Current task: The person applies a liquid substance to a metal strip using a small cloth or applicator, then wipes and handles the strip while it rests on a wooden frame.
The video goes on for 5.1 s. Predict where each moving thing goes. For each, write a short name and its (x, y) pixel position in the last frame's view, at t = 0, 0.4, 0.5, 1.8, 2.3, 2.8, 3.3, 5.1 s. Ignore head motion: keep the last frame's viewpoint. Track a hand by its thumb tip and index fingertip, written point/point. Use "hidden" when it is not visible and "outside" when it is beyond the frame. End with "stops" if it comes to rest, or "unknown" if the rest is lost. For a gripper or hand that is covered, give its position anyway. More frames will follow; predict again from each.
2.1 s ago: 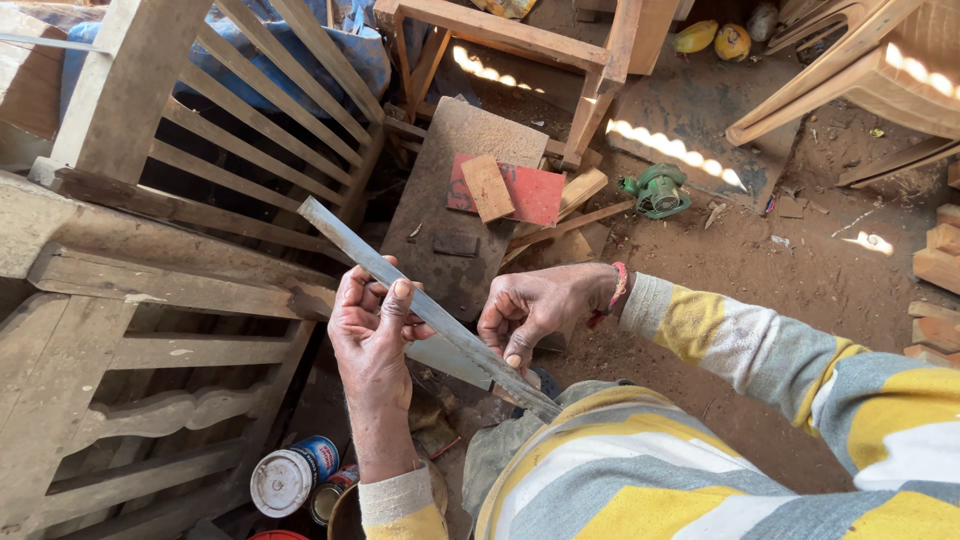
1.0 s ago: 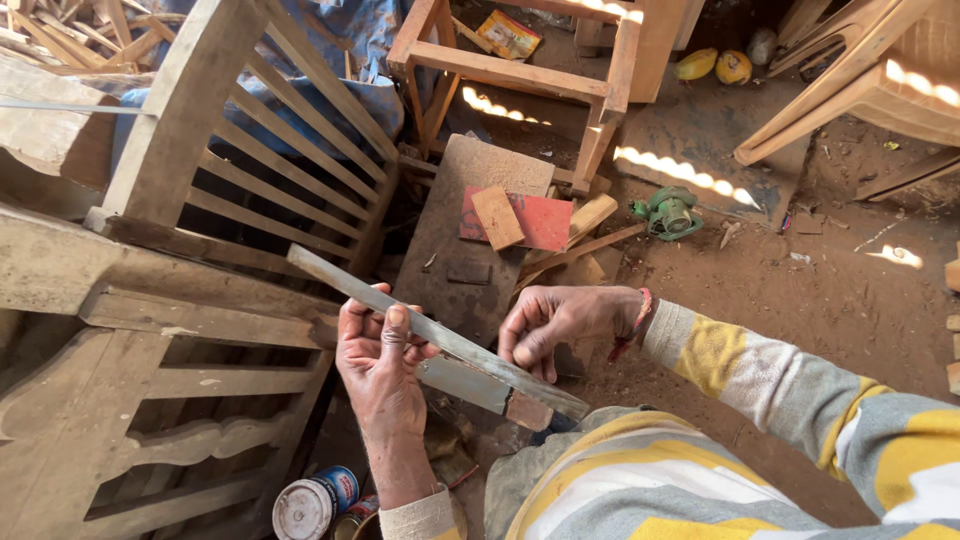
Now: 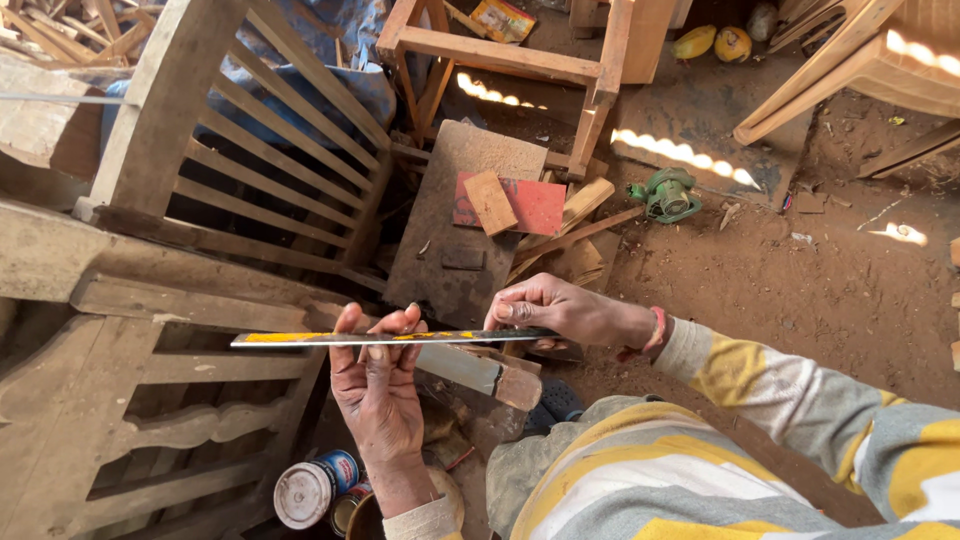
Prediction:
long metal blade strip with yellow paint: (396, 337) (398, 361) (404, 365) (489, 369) (483, 366) (482, 359) (479, 357) (474, 353)
left hand: (375, 346)/(357, 309) (396, 358)/(377, 342) (403, 362)/(390, 354) (461, 382)/(439, 362) (449, 384)/(437, 365) (436, 374)/(435, 357) (432, 374)/(433, 353) (432, 378)/(434, 366)
right hand: (500, 309)/(491, 342) (495, 383)/(479, 355) (491, 389)/(472, 359) (531, 379)/(519, 357) (541, 378)/(509, 365) (538, 372)/(512, 360) (536, 371)/(511, 359) (534, 365)/(514, 359)

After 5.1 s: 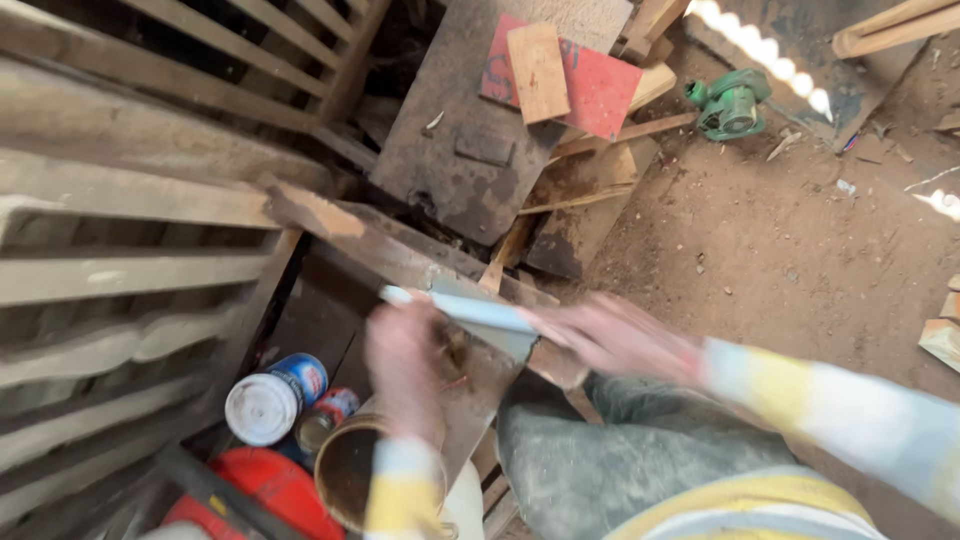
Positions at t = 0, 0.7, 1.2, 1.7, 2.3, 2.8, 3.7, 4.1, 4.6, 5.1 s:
long metal blade strip with yellow paint: (483, 312) (433, 311) (442, 298) (471, 317) (462, 318) (542, 361) (462, 317) (474, 309) (534, 363) (566, 372)
left hand: (425, 332)/(429, 318) (359, 317)/(369, 305) (364, 302)/(378, 293) (411, 332)/(424, 324) (403, 323)/(418, 335) (483, 375)/(485, 349) (390, 318)/(402, 306) (408, 322)/(421, 314) (474, 364)/(475, 338) (502, 393)/(510, 356)
right hand: (561, 344)/(535, 329) (480, 321)/(459, 312) (494, 315)/(471, 302) (553, 336)/(524, 321) (538, 338)/(518, 327) (625, 387)/(587, 364) (507, 330)/(484, 318) (552, 332)/(529, 316) (609, 389)/(577, 365) (646, 405)/(607, 382)

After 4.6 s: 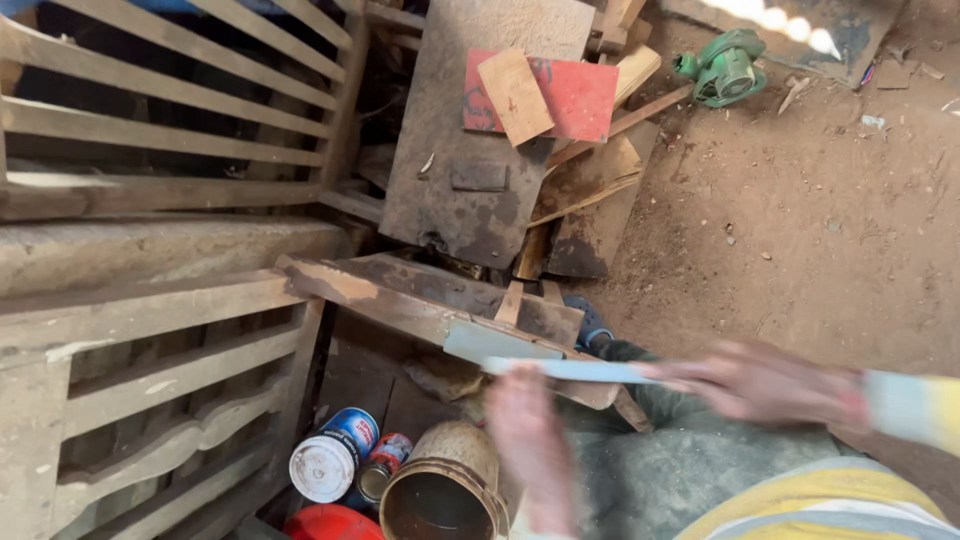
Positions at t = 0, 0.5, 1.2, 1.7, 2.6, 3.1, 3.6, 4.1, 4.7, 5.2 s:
long metal blade strip with yellow paint: (585, 370) (619, 374) (588, 370) (598, 377) (501, 328) (552, 366) (629, 388) (559, 379) (456, 357) (500, 475)
left hand: (527, 379)/(523, 354) (558, 403)/(560, 366) (528, 385)/(527, 354) (544, 401)/(541, 370) (429, 345)/(439, 329) (505, 393)/(505, 371) (562, 417)/(555, 383) (505, 407)/(507, 387) (395, 391)/(361, 380) (402, 480)/(394, 453)
right hand: (666, 386)/(630, 366) (708, 398)/(663, 378) (677, 393)/(642, 372) (702, 400)/(660, 380) (543, 338)/(524, 328) (639, 382)/(604, 364) (703, 411)/(666, 389) (651, 398)/(616, 370) (545, 370)/(502, 351) (618, 463)/(621, 516)

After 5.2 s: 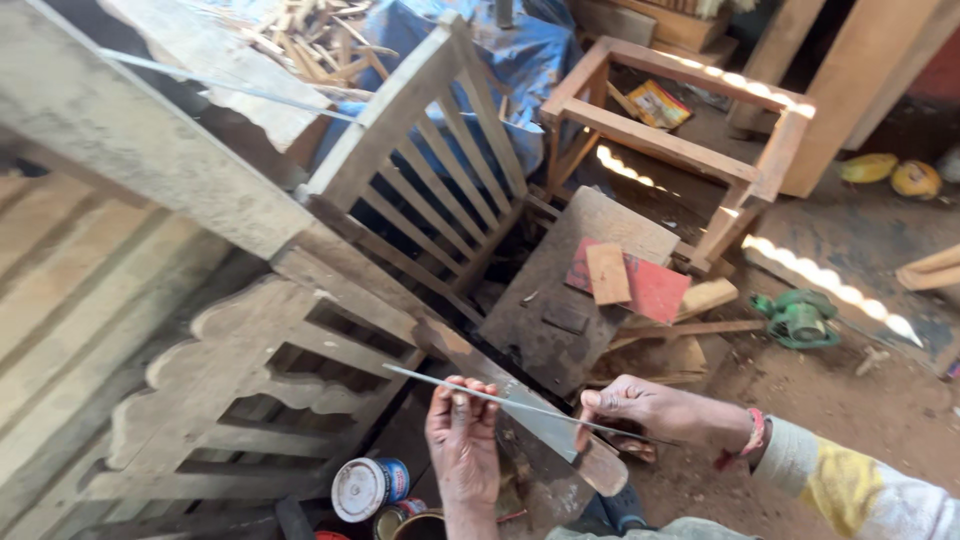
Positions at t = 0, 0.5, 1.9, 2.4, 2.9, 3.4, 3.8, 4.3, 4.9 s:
long metal blade strip with yellow paint: (518, 405) (511, 375) (498, 402) (393, 488) outside hidden hidden hidden hidden
left hand: (459, 396)/(459, 382) (461, 371)/(465, 349) (412, 411)/(436, 399) (341, 534)/(351, 525) outside outside outside outside outside
right hand: (587, 401)/(583, 453) (576, 395)/(592, 416) (569, 420)/(590, 427) (454, 476)/(491, 458) outside outside (433, 519)/(441, 527) outside (390, 510)/(370, 516)

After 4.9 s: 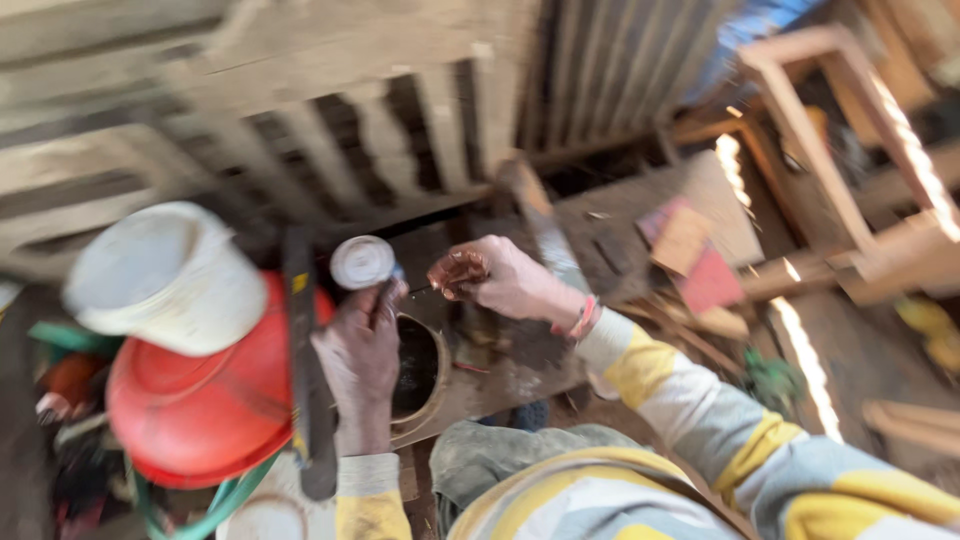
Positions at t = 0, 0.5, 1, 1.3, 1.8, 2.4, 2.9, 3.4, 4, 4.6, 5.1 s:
long metal blade strip with yellow paint: hidden (627, 278) (637, 260) (642, 251) (519, 278) (396, 324) (349, 306) (401, 356) (429, 333) (448, 319) (470, 315)
left hand: (394, 288)/(384, 279) (623, 236)/(621, 227) (615, 308)/(573, 274) (599, 369)/(571, 308) (501, 312)/(501, 298) (334, 312)/(336, 312) (305, 316)/(309, 309) (377, 352)/(381, 350) (402, 330)/(404, 316) (420, 310)/(425, 297) (436, 311)/(444, 291)
right hand: (458, 289)/(436, 282) (617, 293)/(618, 280) (650, 281)/(654, 269) (653, 270)/(651, 259) (518, 270)/(505, 255) (380, 318)/(369, 303) (401, 328)/(406, 311) (441, 365)/(444, 358) (473, 352)/(470, 339) (493, 339)/(495, 345) (512, 354)/(510, 346)

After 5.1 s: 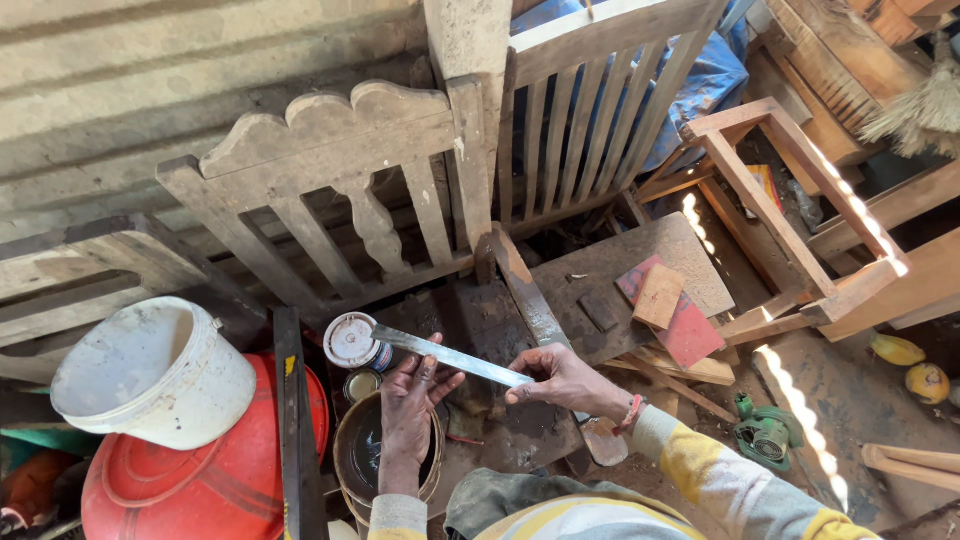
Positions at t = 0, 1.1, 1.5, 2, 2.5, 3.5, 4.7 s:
long metal blade strip with yellow paint: (465, 361) (471, 366) (465, 364) (469, 361) (460, 365) (487, 369) (478, 346)
left hand: (433, 360)/(439, 340) (426, 356)/(434, 340) (415, 348)/(423, 336) (416, 353)/(423, 331) (391, 348)/(394, 327) (395, 338)/(400, 327) (482, 341)/(482, 335)
right hand: (508, 396)/(505, 389) (508, 400)/(502, 389) (505, 381)/(500, 393) (504, 381)/(497, 392) (505, 389)/(498, 398) (512, 375)/(496, 397) (508, 374)/(499, 368)

